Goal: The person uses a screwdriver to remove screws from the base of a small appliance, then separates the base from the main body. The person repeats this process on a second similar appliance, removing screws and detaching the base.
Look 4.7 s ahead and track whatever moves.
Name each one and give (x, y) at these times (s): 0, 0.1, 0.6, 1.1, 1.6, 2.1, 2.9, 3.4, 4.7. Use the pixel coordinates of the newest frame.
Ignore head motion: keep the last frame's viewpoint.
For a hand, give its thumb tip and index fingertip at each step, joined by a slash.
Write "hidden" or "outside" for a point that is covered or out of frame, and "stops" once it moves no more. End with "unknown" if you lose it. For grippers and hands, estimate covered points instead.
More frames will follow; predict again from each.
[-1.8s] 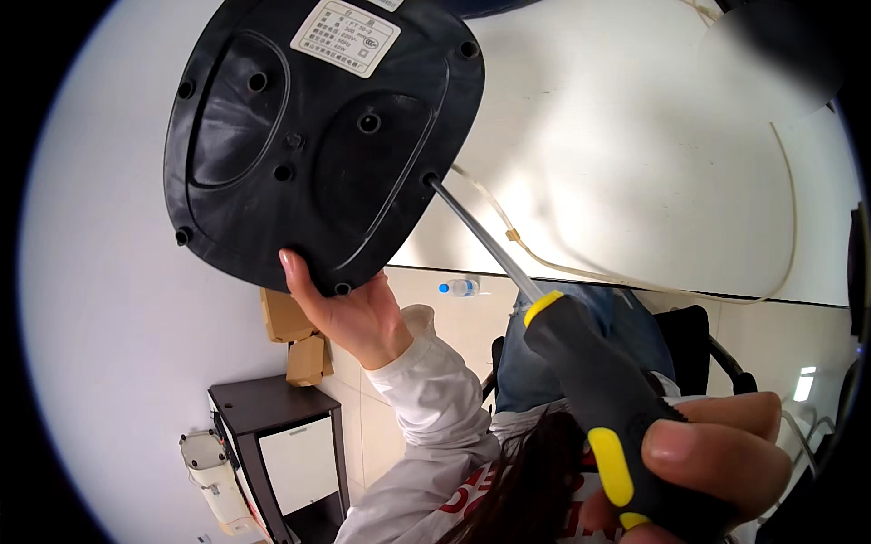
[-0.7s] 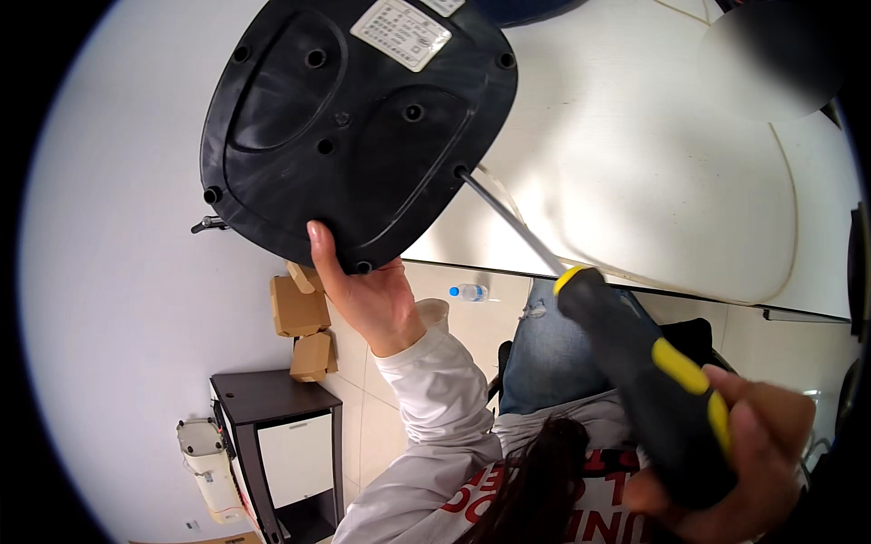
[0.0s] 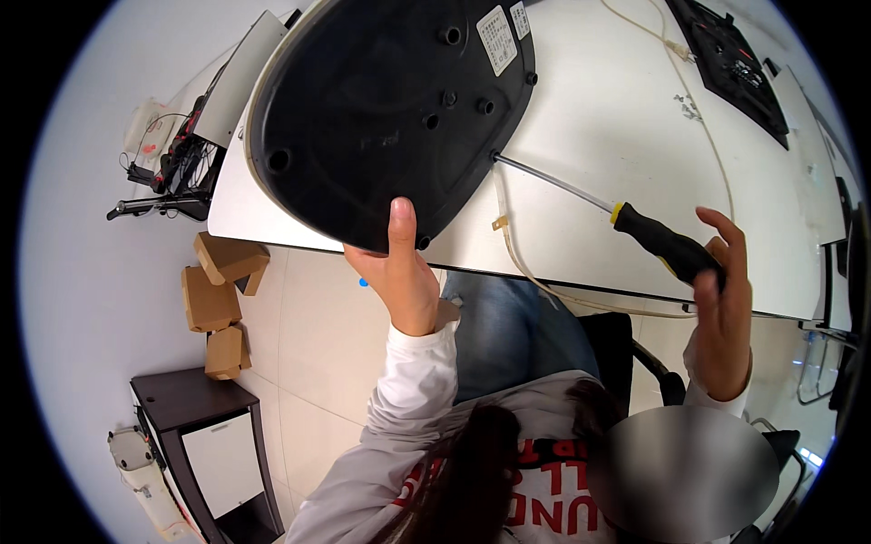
black plastic base plate: (395, 112) (403, 114) (412, 125) (423, 127) (421, 128) (421, 126) (397, 111) (387, 111) (362, 117)
white appliance body: (253, 122) (265, 122) (279, 135) (294, 130) (292, 127) (294, 123) (275, 128) (267, 136) (227, 135)
left hand: (403, 201)/(370, 178) (409, 203)/(370, 178) (429, 206)/(389, 187) (442, 204)/(395, 188) (441, 209)/(380, 182) (443, 209)/(388, 180) (417, 196)/(371, 171) (404, 196)/(365, 166) (362, 193)/(340, 169)
right hand: (703, 259)/(699, 239) (689, 271)/(696, 249) (686, 261)/(693, 238) (698, 255)/(684, 255) (682, 265)/(680, 249) (680, 250)/(683, 252) (708, 235)/(694, 256) (678, 292)/(681, 243) (659, 330)/(699, 241)

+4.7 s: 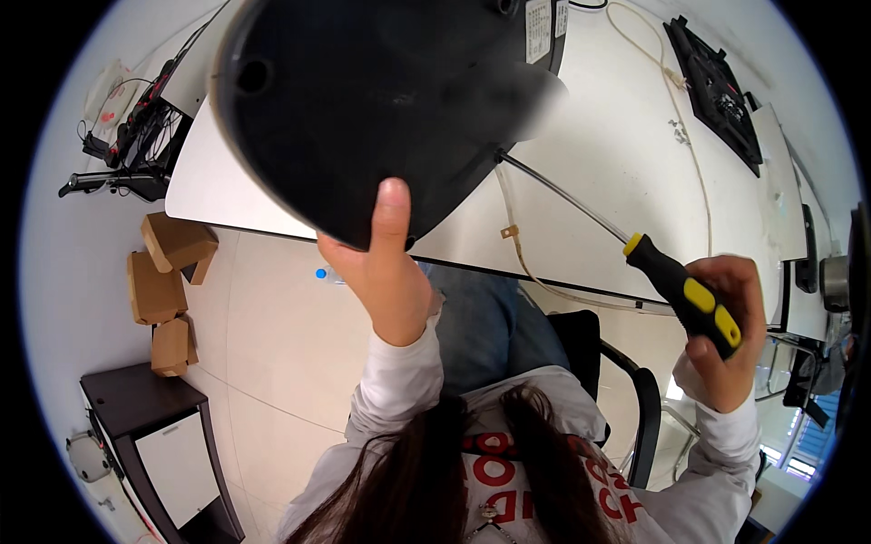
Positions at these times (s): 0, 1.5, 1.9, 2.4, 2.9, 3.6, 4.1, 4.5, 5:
black and yellow screwdriver: (642, 253) (617, 312) (609, 320) (647, 222) hidden (487, 444) (478, 486) (498, 499) (635, 426)
black plastic base plate: (392, 92) (278, 33) (282, 34) (286, 15) outside (237, 39) (238, 52) (231, 52) (253, 30)
left hand: (387, 182)/(348, 150) (155, 214)/(174, 167) (164, 206)/(189, 161) (175, 177)/(202, 135) (162, 177)/(189, 113) (239, 181)/(204, 163) (236, 185)/(202, 161) (225, 190)/(191, 163) (247, 165)/(207, 152)
right hand: (673, 339)/(705, 263) (717, 524)/(787, 481) (674, 537)/(733, 534) (831, 377)/(842, 275) unknown

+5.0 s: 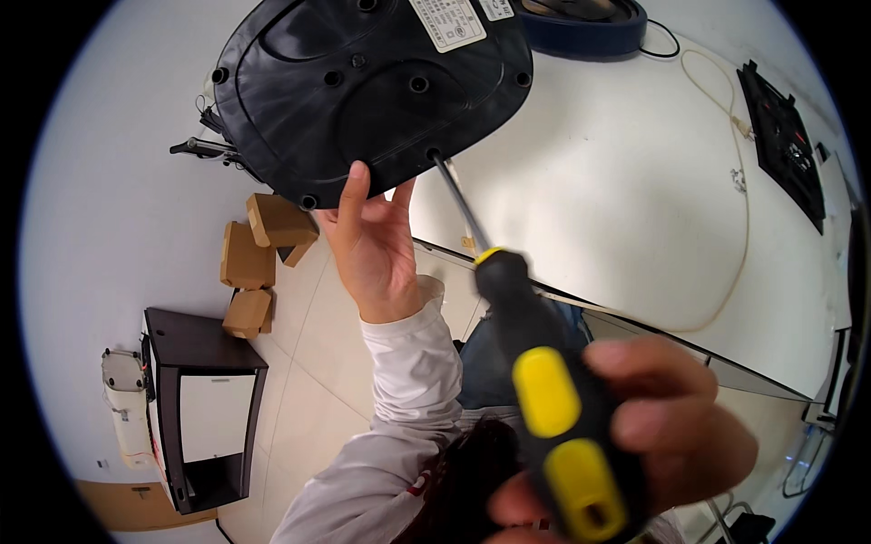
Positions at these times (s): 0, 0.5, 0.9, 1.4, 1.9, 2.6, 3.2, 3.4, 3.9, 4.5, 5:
black and yellow screwdriver: (512, 296) (571, 273) (550, 294) (522, 296) (449, 337) (472, 328) (488, 328) (486, 326) (579, 207) (492, 91) (499, 135)
black plastic base plate: (367, 75) (373, 68) (379, 63) (366, 72) (363, 78) (378, 83) (373, 87) (375, 86) (365, 66) (348, 51) (348, 71)
left hand: (359, 168)/(329, 154) (366, 167)/(340, 149) (361, 165)/(356, 143) (342, 174)/(347, 154) (345, 173)/(321, 155) (356, 174)/(332, 154) (360, 177)/(338, 161) (362, 177)/(346, 162) (364, 159)/(325, 141) (386, 131)/(360, 107) (387, 147)/(359, 121)
right hand: (458, 513)/outside (564, 428)/(689, 437) (576, 475)/(670, 369) (545, 515)/(650, 519) (436, 404)/(462, 443) (423, 379)/(485, 426) (459, 400)/(519, 429) (457, 400)/(509, 431) (544, 424)/(701, 178) unknown

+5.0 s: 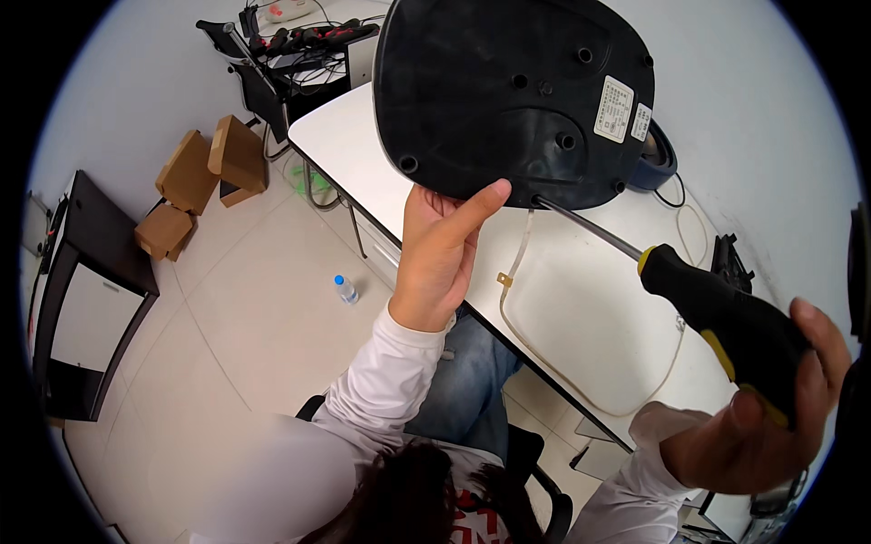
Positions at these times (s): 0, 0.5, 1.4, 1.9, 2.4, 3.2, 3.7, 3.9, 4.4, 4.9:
black and yellow screwdriver: (676, 280) (640, 314) (634, 309) (648, 364) (622, 375) (596, 378) stops
black plastic base plate: (514, 98) (501, 88) (484, 87) (539, 169) (553, 212) (542, 218) (545, 222) stops
white appliance body: hidden hidden hidden (418, 112) (470, 140) (498, 127) (508, 131) stops
left hand: (508, 186)/(480, 139) (479, 173)/(468, 142) (458, 174)/(441, 143) (534, 266)/(518, 230) (532, 311)/(527, 266) (455, 270)/(482, 227) (476, 276)/(485, 228) unknown
right hand: (746, 395)/(820, 315) (681, 442)/(744, 387) (762, 458)/(812, 338) (668, 432)/(716, 399) (635, 432)/(652, 406) (604, 418)/(616, 391) (602, 432)/(631, 392) (614, 424)/(622, 397) (596, 432)/(617, 398) (596, 437)/(614, 395)

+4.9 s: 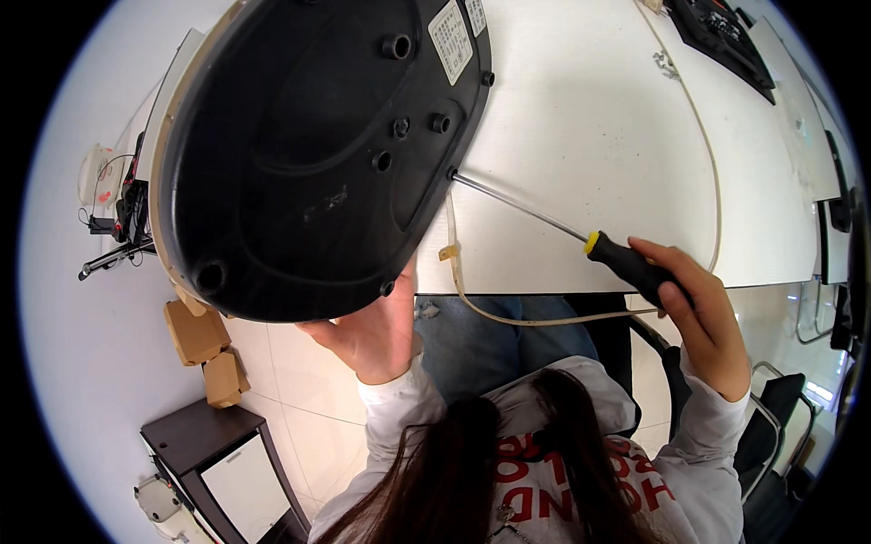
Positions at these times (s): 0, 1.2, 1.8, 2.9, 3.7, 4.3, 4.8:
black and yellow screwdriver: (602, 249) (621, 252) (634, 266) (646, 237) (669, 225) (677, 234) (725, 214)
black plastic base plate: (332, 147) (345, 143) (369, 143) (454, 78) (570, 89) (584, 98) (566, 110)
white appliance body: (162, 177) (159, 164) (187, 179) (325, 138) (394, 123) stops
left hand: (291, 319)/(292, 224) (295, 319)/(299, 224) (297, 308)/(314, 219) (470, 293)/(346, 251) (509, 311)/(439, 237) (512, 309)/(445, 240) (513, 308)/(419, 241)
right hand: (650, 322)/(640, 255) (664, 316)/(655, 256) (676, 329)/(667, 274) (677, 296)/(681, 244) (694, 281)/(707, 219) (699, 285)/(712, 225) (756, 258)/(750, 228)

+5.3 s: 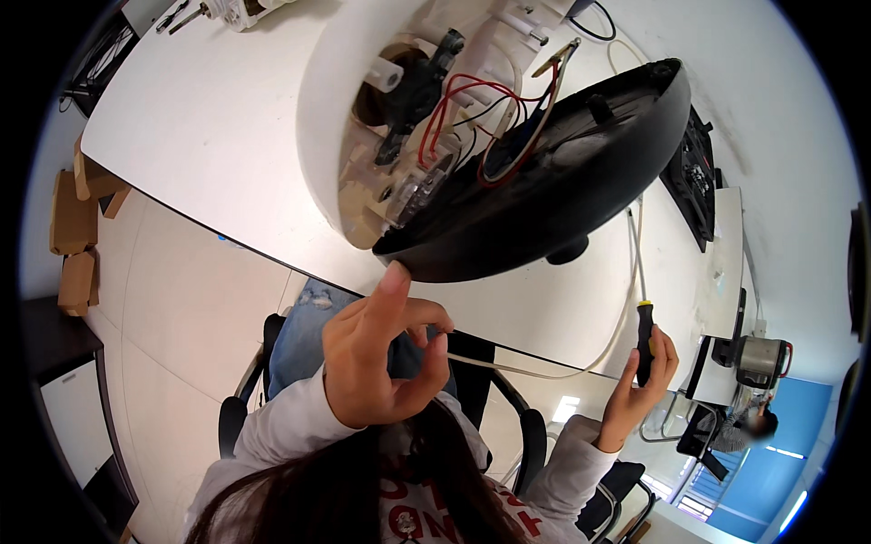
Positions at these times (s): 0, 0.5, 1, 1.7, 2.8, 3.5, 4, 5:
black and yellow screwdriver: (645, 310) (650, 306) (642, 311) (588, 340) (648, 301) (649, 302) (649, 305) (651, 323)
black plastic base plate: (551, 184) (554, 183) (530, 175) stops
small screw: hidden hidden hidden (545, 230) (645, 210) stops
left hand: (433, 331)/(394, 244) (435, 329)/(397, 246) (453, 358)/(466, 314) (474, 333)/(502, 312) stops
right hand: (643, 351)/(658, 329) (646, 346)/(660, 324) (634, 354)/(651, 332) (591, 384)/(601, 360) (646, 340)/(659, 321) (646, 340)/(658, 321) (643, 342)/(657, 323) (643, 368)/(658, 345)

